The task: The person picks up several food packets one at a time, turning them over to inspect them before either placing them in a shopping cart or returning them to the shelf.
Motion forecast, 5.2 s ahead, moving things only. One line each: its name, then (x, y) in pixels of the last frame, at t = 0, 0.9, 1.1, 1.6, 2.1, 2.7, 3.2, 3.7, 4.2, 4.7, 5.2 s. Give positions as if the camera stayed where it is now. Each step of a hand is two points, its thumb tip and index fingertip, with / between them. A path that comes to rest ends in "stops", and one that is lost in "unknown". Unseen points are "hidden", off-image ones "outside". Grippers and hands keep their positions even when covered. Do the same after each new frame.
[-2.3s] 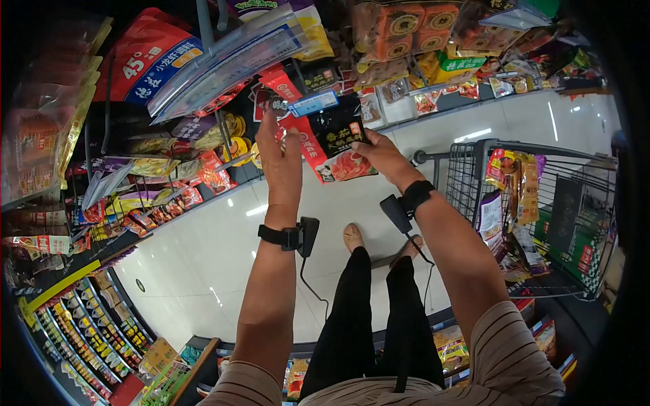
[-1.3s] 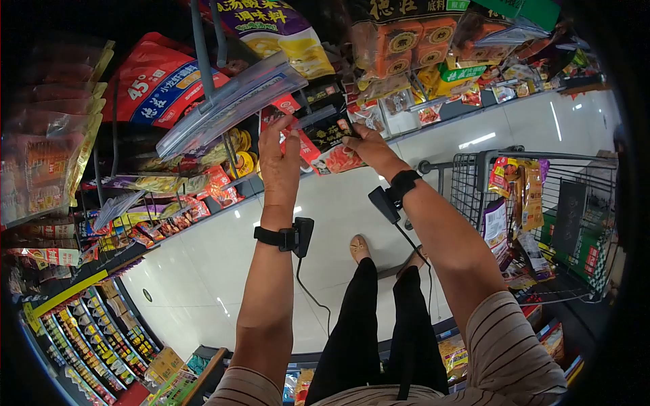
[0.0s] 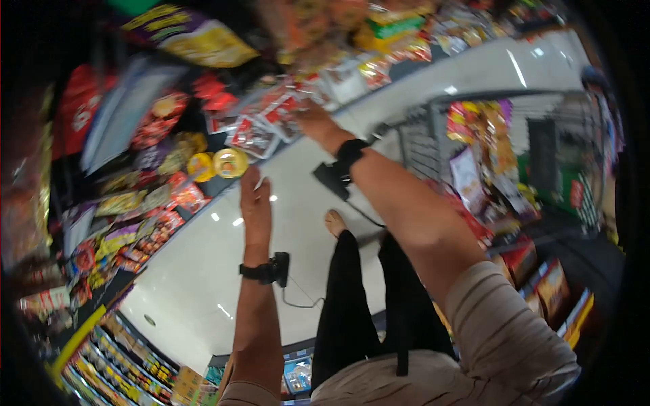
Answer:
gold hot pot base packet with four orange cubes: (498, 142) (498, 142) (498, 142) (501, 139) (498, 139) (559, 166) (574, 216) (536, 241) (533, 260) (542, 249) (544, 243)
left hand: (266, 181)/(253, 167) (439, 195)/(412, 182) (439, 189)/(415, 193) (425, 188)/(402, 196) (430, 188)/(409, 197) (486, 195)/(464, 160) (575, 214)/(558, 193) (564, 235)/(555, 213) (563, 272)/(553, 233) (542, 301)/(533, 271) (546, 290)/(540, 258)
right hand: (293, 122)/(291, 116) (567, 141)/(556, 133) (568, 136)/(561, 132) (513, 154)/(507, 154) (507, 155)/(503, 156) (574, 159)/(565, 156) unknown

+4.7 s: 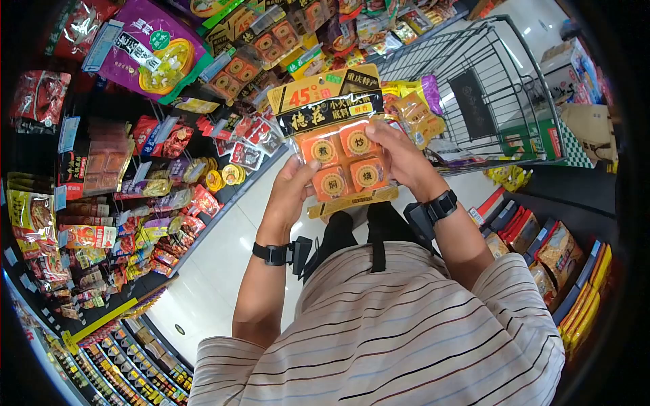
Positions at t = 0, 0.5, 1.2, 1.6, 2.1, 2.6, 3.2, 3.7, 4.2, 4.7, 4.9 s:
gold hot pot base packet with four orange cubes: (335, 140) (346, 137) (366, 131) (382, 134) (364, 132) (339, 103) (276, 110) (274, 99) (265, 91) (270, 86) (281, 83)
left hand: (316, 161)/(320, 152) (326, 157)/(327, 144) (350, 152)/(351, 142) (368, 151)/(366, 141) (354, 148)/(351, 139) (316, 121)/(325, 119) (273, 96)/(321, 86) (276, 94)/(319, 90) (264, 97)/(300, 83) (270, 97)/(300, 86) (276, 84)/(304, 83)
right hand: (370, 128)/(359, 127) (384, 122)/(367, 122) (403, 120)/(389, 119) (419, 124)/(403, 122) (401, 121)/(385, 119) (367, 105)/(364, 96) (308, 166)/(291, 143) (297, 147)/(286, 130) (312, 100)/(305, 91) (299, 110)/(299, 100) (299, 89)/(299, 83)

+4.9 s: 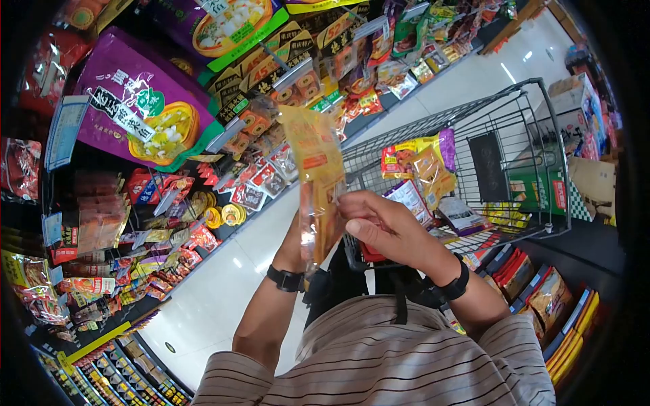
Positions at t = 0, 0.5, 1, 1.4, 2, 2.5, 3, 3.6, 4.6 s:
gold hot pot base packet with four orange cubes: (315, 183) (327, 163) (314, 148) (306, 127) (299, 114) (293, 105) (289, 92) (279, 69) (280, 76)
left hand: (310, 186)/(340, 179) (307, 168)/(306, 163) (300, 155)/(297, 148) (298, 130)/(293, 126) (297, 126)/(286, 134) (291, 118)/(282, 127) (286, 103)/(278, 108) (273, 79)/(262, 82) (309, 147)/(300, 145)
right hand: (351, 227)/(343, 203) (354, 141)/(348, 155) (345, 108)/(339, 113) (328, 81)/(324, 92) (325, 69)/(317, 75) (315, 59)/(309, 66) (305, 51)/(300, 55) (288, 37)/(286, 41) (342, 112)/(341, 119)

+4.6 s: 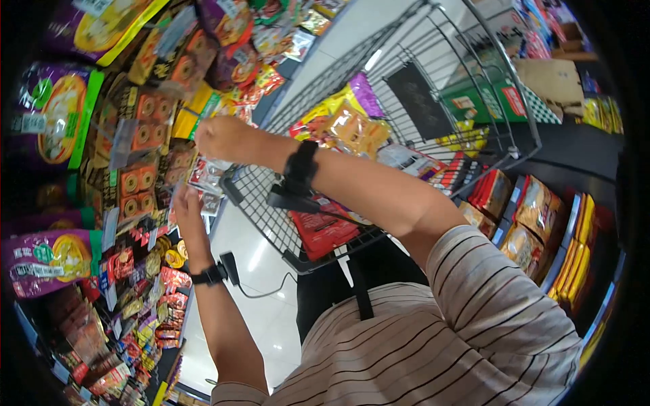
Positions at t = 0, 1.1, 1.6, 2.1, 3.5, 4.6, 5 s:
yellow and purple seasoning pouch: (350, 98) (350, 98) (350, 98) (355, 97) (348, 103) (395, 205) (379, 395)
left hand: (190, 189)/(188, 185) (261, 224)/(246, 226) (261, 229)/(244, 231) (261, 231)/(239, 232) (260, 227)/(242, 229) (284, 237)/(249, 214) (293, 293)/(290, 282)
right hand: (196, 142)/(203, 147) (376, 84)/(370, 91) (320, 115)/(317, 122) (330, 102)/(330, 98) (353, 96)/(355, 93) (428, 178)/(427, 170) (331, 360)/(330, 355)

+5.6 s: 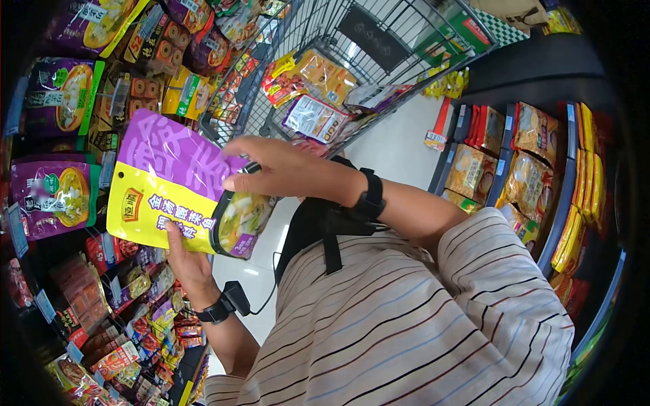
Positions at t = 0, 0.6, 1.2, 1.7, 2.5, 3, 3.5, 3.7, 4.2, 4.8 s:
yellow and purple seasoning pouch: (188, 188) (184, 212) (204, 144) (177, 149) (161, 233) (174, 280) (240, 285) (244, 315) (242, 353) (232, 378)
left hand: (166, 225)/(170, 206) (155, 242)/(161, 219) (197, 207)/(202, 196) (190, 190)/(195, 178) (181, 261)/(180, 242) (200, 296)/(198, 277) (256, 308)/(255, 286) (257, 328)/(254, 308) (256, 357)/(255, 342) (241, 379)/(240, 368)
right hand: (232, 186)/(229, 147) (220, 213)/(222, 208) (236, 157)/(241, 170) (227, 139)/(229, 148) (208, 208)/(211, 204) (215, 243)/(218, 236) (276, 244)/(273, 237) (278, 271)/(274, 265) (260, 330)/(256, 323) (241, 365)/(240, 358)

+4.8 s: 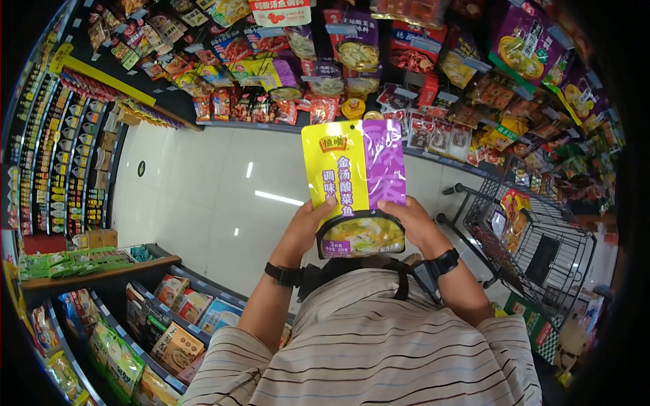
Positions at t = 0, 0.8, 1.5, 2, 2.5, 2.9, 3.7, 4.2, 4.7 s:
yellow and purple seasoning pouch: (356, 187) (281, 139) (258, 91) (239, 72) (196, 67) (189, 84) (198, 80) stops
left hand: (333, 199)/(343, 196) (256, 150)/(265, 150) (238, 94)/(246, 97) (230, 82)/(237, 86) (209, 74)/(226, 74) (191, 81)/(203, 74) (190, 82)/(209, 79) (191, 84)/(207, 81) (187, 85)/(200, 82)
right hand: (380, 202)/(374, 199) (303, 120)/(299, 122) (273, 78)/(271, 84) (237, 59)/(236, 65) (178, 79)/(181, 74) (214, 71)/(213, 62) (225, 74)/(226, 67) stops

